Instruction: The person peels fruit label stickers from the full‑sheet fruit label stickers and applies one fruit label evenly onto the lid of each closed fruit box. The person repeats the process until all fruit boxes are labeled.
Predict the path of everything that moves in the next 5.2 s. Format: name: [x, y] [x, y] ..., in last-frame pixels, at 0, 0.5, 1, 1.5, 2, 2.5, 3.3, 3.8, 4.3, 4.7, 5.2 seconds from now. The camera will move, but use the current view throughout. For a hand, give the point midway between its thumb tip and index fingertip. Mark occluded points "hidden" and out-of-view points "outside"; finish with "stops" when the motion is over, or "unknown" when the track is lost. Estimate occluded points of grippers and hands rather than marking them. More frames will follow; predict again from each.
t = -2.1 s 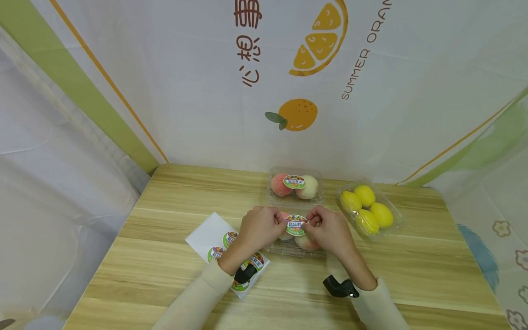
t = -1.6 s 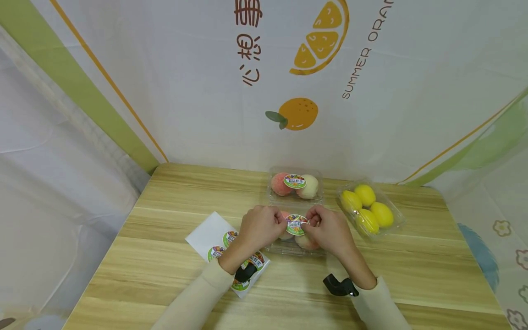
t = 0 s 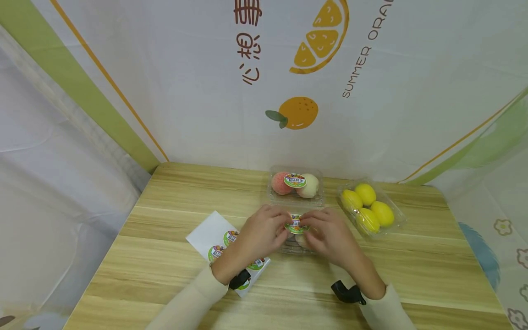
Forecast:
oval fruit label sticker: [295, 225] [295, 224] [297, 224] [297, 224] [297, 224] [297, 224] [292, 225] [285, 224] [280, 224] [274, 221] [266, 218]
clear plastic box of two peaches: [295, 234] [295, 234] [295, 234] [295, 234] [295, 234] [297, 232] [293, 232] [287, 231] [281, 230] [275, 228] [267, 225]
left hand: [286, 228] [283, 232] [265, 226] [259, 227] [260, 231] [260, 233] [257, 233] [252, 230] [245, 227] [240, 224] [233, 218]
right hand: [299, 229] [303, 231] [320, 229] [330, 225] [329, 231] [328, 236] [324, 240] [317, 241] [310, 242] [303, 241] [294, 241]

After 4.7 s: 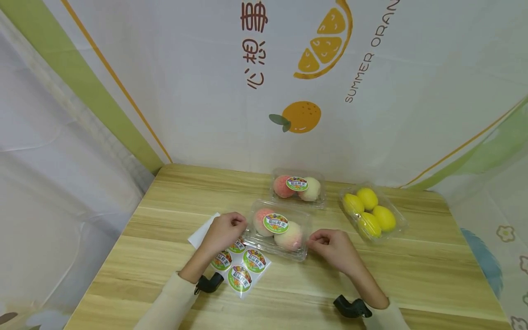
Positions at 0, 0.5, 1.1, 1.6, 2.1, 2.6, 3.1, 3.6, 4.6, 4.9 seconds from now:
oval fruit label sticker: [276, 224] [268, 221] [257, 215] [247, 210] [236, 205] [230, 197] [230, 189] [231, 186] stops
clear plastic box of two peaches: [277, 230] [270, 227] [259, 223] [249, 216] [241, 213] [233, 204] [234, 195] [234, 193] [234, 189] [234, 188]
left hand: [242, 226] [235, 220] [224, 211] [215, 205] [206, 201] [199, 197] [199, 194] [201, 191] [201, 197] [202, 197]
right hand: [304, 243] [296, 243] [283, 242] [271, 237] [261, 233] [256, 223] [255, 209] stops

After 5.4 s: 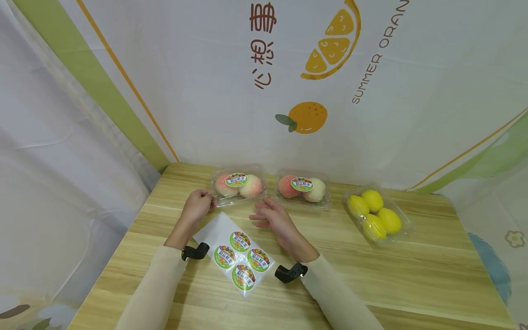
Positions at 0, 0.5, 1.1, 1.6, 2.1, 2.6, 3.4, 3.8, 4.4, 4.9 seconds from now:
left hand: [208, 196] [208, 196] [205, 193] [241, 195] [287, 201] [319, 204] [344, 202] [345, 205] [348, 205] [349, 212]
right hand: [256, 204] [262, 209] [297, 215] [339, 215] [379, 217] [401, 224] [405, 235] [397, 236] [400, 237] [405, 240]

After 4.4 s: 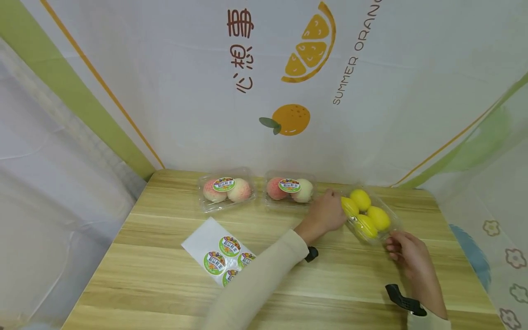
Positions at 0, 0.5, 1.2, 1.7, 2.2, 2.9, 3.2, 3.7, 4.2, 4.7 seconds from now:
clear plastic box of four lemons: [364, 214] [368, 219] [369, 229] [363, 233] [358, 236] [346, 242] [338, 245] [316, 246] [297, 242] [289, 239]
left hand: [335, 204] [337, 211] [330, 226] [326, 227] [320, 232] [307, 241] [299, 246] [279, 249] [258, 248] [250, 244]
right hand: [386, 233] [391, 236] [396, 240] [392, 242] [388, 243] [379, 248] [371, 249] [348, 248] [327, 242] [317, 237]

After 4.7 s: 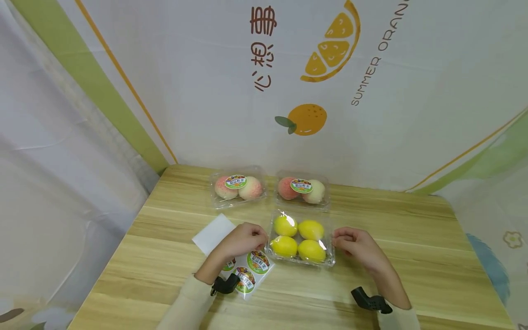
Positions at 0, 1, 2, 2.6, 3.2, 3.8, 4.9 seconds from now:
left hand: [261, 243] [261, 243] [241, 234] [201, 233] [202, 241] [203, 247] [207, 246]

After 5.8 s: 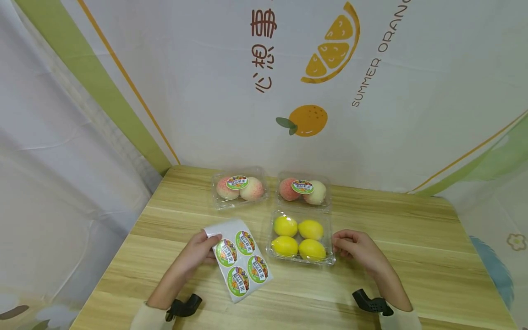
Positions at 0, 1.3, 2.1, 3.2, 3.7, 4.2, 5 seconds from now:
white sheet of fruit label stickers: [238, 258] [239, 258] [241, 252] [292, 257] [302, 263] stops
left hand: [218, 237] [228, 241] [231, 225] [286, 230] [298, 235] [299, 237] [301, 240]
right hand: [329, 241] [328, 241] [328, 240] [329, 226] [301, 237] stops

